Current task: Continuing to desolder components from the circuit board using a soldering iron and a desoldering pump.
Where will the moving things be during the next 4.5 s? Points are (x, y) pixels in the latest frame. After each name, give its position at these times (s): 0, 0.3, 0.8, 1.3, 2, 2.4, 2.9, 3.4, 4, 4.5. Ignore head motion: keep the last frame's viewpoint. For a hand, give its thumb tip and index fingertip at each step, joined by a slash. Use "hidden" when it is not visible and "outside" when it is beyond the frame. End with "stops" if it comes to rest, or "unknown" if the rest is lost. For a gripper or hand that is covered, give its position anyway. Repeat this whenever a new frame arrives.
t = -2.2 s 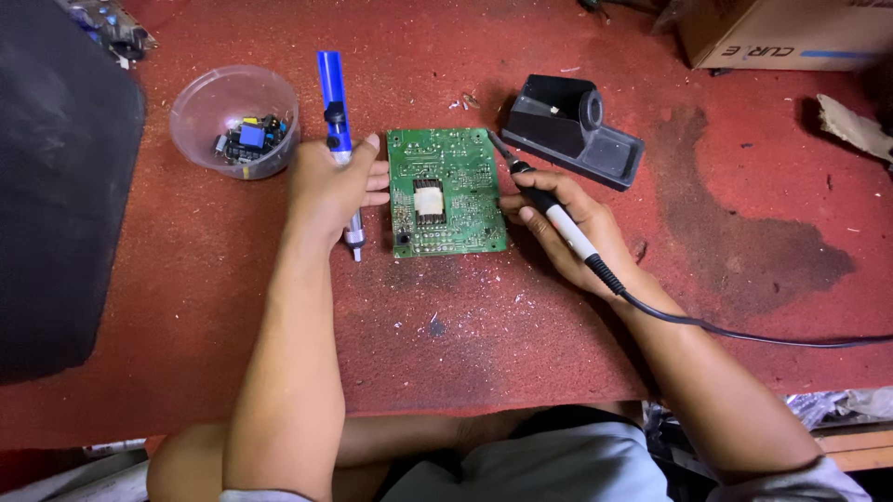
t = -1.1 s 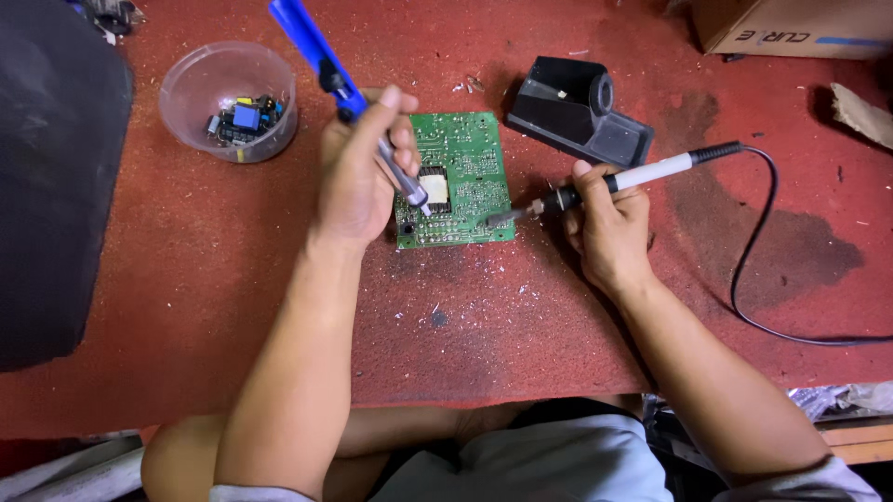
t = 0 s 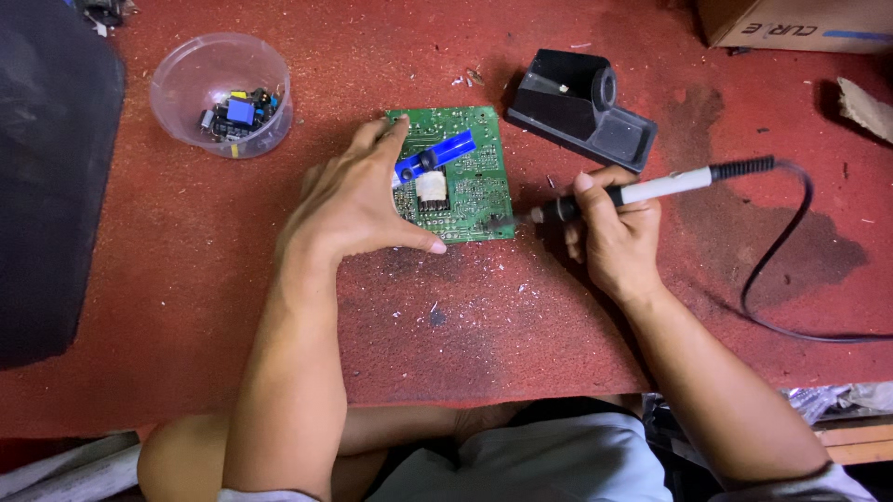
corded soldering iron: (621, 195) (622, 197) (620, 202) (622, 201) (620, 204) (618, 220) (615, 232) (608, 252) (605, 269) (607, 266)
right hand: (582, 176)/(582, 196) (585, 177)/(582, 199) (581, 180)/(582, 201) (583, 181)/(581, 202) (582, 184)/(578, 201) (573, 201)/(575, 214) (569, 212)/(574, 220) (561, 228)/(565, 235) (558, 243)/(559, 248) (559, 238)/(557, 241)

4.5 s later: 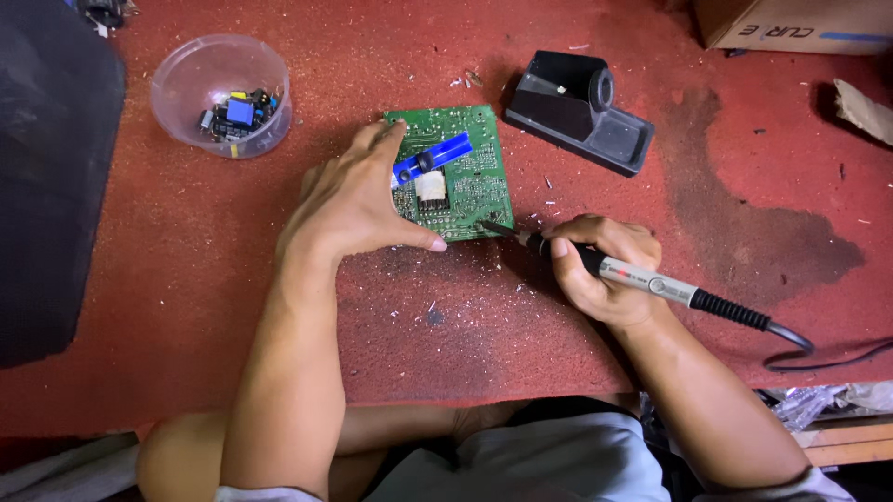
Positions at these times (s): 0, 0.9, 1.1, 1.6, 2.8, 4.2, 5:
corded soldering iron: (603, 266) (600, 262) (603, 263) (605, 258) (606, 255) (627, 191) (626, 191)
right hand: (555, 238)/(554, 241) (555, 235)/(551, 240) (559, 235)/(557, 245) (561, 231)/(560, 242) (561, 228)/(559, 240) (576, 189)/(575, 190) (576, 187)/(577, 189)

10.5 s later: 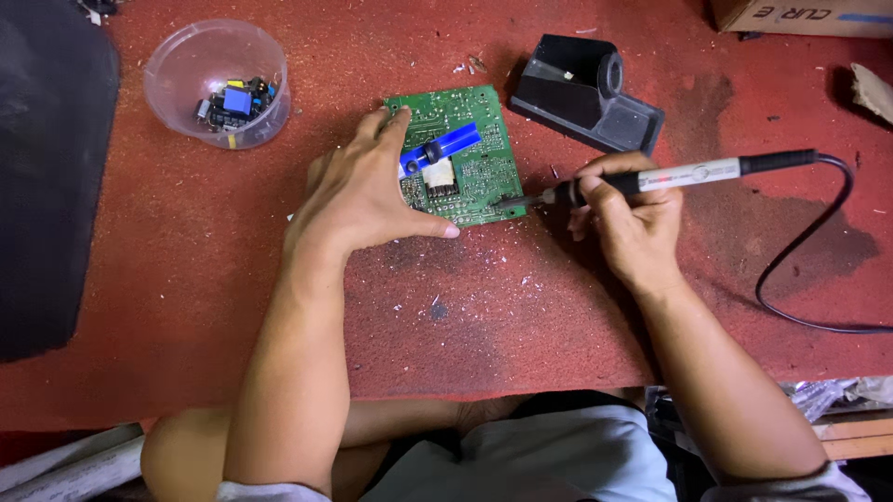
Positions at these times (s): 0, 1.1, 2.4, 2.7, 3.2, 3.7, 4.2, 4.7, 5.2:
blue and silver desoldering pump: (403, 166) (402, 166) (398, 157) (328, 95) (369, 111) (396, 120) (412, 125) (478, 125) (422, 102)
corded soldering iron: (638, 183) (631, 179) (633, 183) (632, 178) (633, 176) (634, 176) (637, 175) (702, 162) (681, 168)
left hand: (454, 240)/(402, 105) (455, 240)/(402, 104) (469, 221)/(398, 101) (274, 58)/(373, 87) (320, 81)/(395, 125) (351, 91)/(425, 126) (368, 98)/(436, 129) (499, 138)/(512, 140) (428, 108)/(470, 106)
right hand: (586, 178)/(585, 182) (580, 176)/(580, 182) (581, 180)/(581, 183) (581, 174)/(580, 181) (582, 174)/(583, 179) (584, 172)/(584, 178) (586, 172)/(586, 178) (651, 153)/(650, 152) (627, 160)/(626, 161)

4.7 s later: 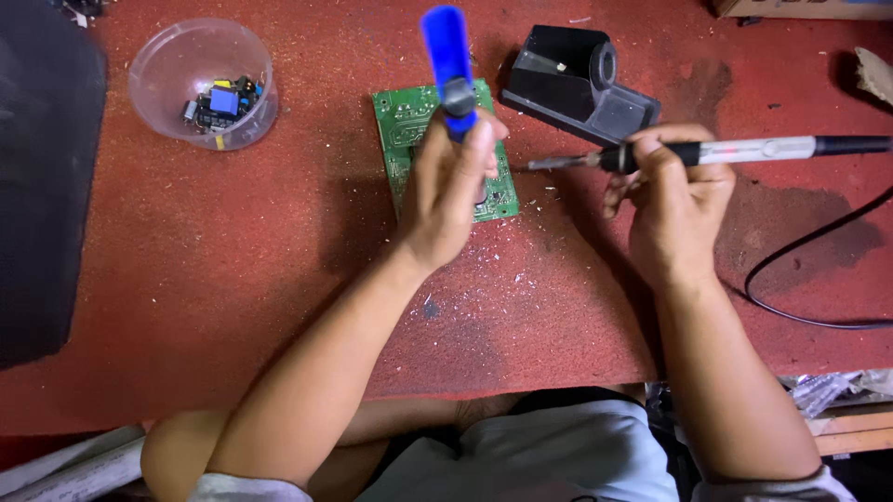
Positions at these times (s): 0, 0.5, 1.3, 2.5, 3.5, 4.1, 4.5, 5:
blue and silver desoldering pump: (460, 123) (403, 100) (299, 127) (295, 132) (338, 102) (373, 112) (392, 118) (398, 120)
corded soldering iron: (695, 153) (673, 160) (626, 172) (633, 171) (625, 176) stops
left hand: (482, 136)/(498, 137) (409, 106)/(454, 103) (167, 124)/(314, 152) (185, 68)/(306, 154) (278, 71)/(354, 55) (326, 85)/(397, 75) (351, 93)/(416, 80) (358, 97)/(420, 85)
right hand: (643, 146)/(641, 145) (618, 153)/(617, 154) (573, 171)/(574, 176) (579, 167)/(580, 173) (571, 174)/(573, 177) stops

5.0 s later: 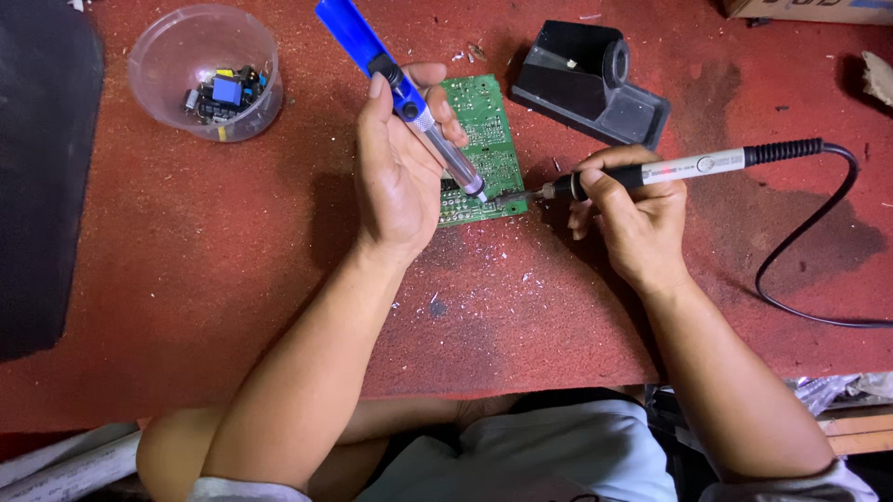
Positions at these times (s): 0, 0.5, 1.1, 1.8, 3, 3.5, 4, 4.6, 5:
blue and silver desoldering pump: (414, 112) (423, 115) (510, 143) (345, 128) (373, 104) (389, 106) (393, 107) (398, 107) (390, 112)
corded soldering iron: (642, 174) (651, 171) (727, 153) (656, 165) (645, 169) (645, 170) (644, 172) (652, 175) (604, 201)
left hand: (374, 87)/(437, 76) (385, 90)/(447, 79) (528, 154)/(537, 131) (239, 63)/(358, 142) (321, 67)/(392, 53) (339, 71)/(408, 60) (346, 71)/(414, 65) (350, 73)/(418, 64) (326, 77)/(389, 65)
right hand: (587, 169)/(587, 176) (596, 166)/(597, 171) (672, 142)/(670, 143) (601, 161)/(598, 167) (590, 165)/(590, 174) (591, 167)/(592, 172) (588, 171)/(589, 176) (594, 173)/(597, 176) (545, 204)/(565, 157)

